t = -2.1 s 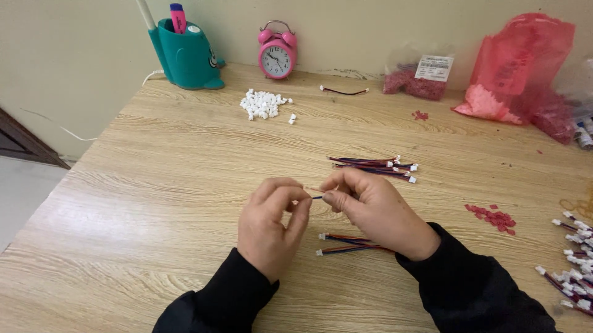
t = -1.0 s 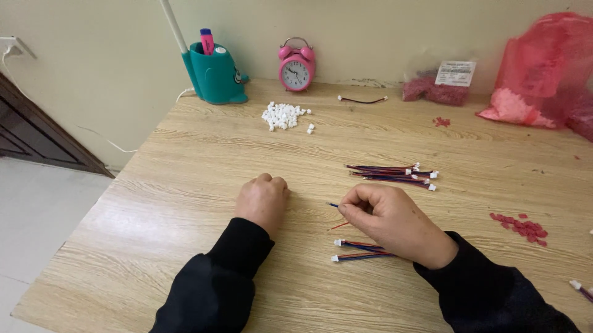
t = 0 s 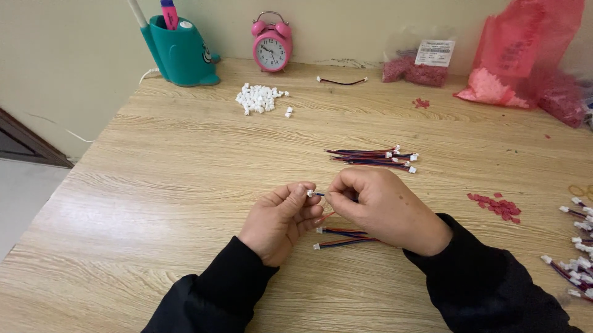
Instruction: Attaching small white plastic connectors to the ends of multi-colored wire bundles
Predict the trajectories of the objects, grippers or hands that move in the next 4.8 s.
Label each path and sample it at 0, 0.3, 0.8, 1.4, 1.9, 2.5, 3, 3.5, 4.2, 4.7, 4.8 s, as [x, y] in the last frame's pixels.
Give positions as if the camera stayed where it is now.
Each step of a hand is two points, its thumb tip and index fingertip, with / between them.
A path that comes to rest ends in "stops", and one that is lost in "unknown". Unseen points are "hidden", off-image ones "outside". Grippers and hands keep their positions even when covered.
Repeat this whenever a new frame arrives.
left hand: [301, 187]/[313, 187] [302, 187]/[313, 187] [304, 187]/[312, 185] [301, 185]/[312, 185] [301, 187]/[313, 186] [303, 187]/[314, 187] [306, 190]/[315, 188] [312, 192]/[318, 190] [302, 186]/[311, 186] stops
right hand: [329, 195]/[333, 200] [329, 195]/[333, 200] [330, 194]/[337, 201] [329, 195]/[335, 202] [329, 195]/[336, 199] [331, 195]/[338, 200] [330, 196]/[338, 204] [328, 198]/[331, 205] [319, 195]/[317, 195] [323, 196]/[331, 202] [324, 195]/[333, 201]

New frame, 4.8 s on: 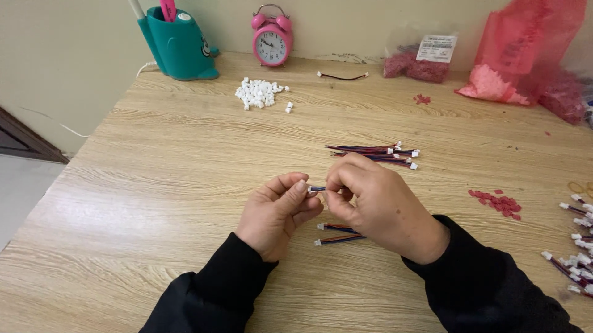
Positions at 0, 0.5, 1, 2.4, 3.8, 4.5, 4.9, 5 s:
multi-colored wire bundle: [323, 190] [324, 190] [321, 191] [351, 219] stops
small white plastic connector: [309, 189] [309, 190] [312, 190] [317, 218] stops
multi-colored wire bundle: hidden hidden hidden hidden [326, 186] [319, 176] stops
left hand: [302, 183]/[305, 179] [302, 184]/[304, 179] [304, 184]/[304, 178] [318, 201]/[323, 196] [314, 186]/[316, 193] [305, 175]/[310, 173] stops
right hand: [327, 191]/[335, 197] [329, 193]/[340, 199] [324, 191]/[334, 201] [379, 158]/[382, 150] [328, 190]/[333, 178] [325, 174]/[324, 183] stops

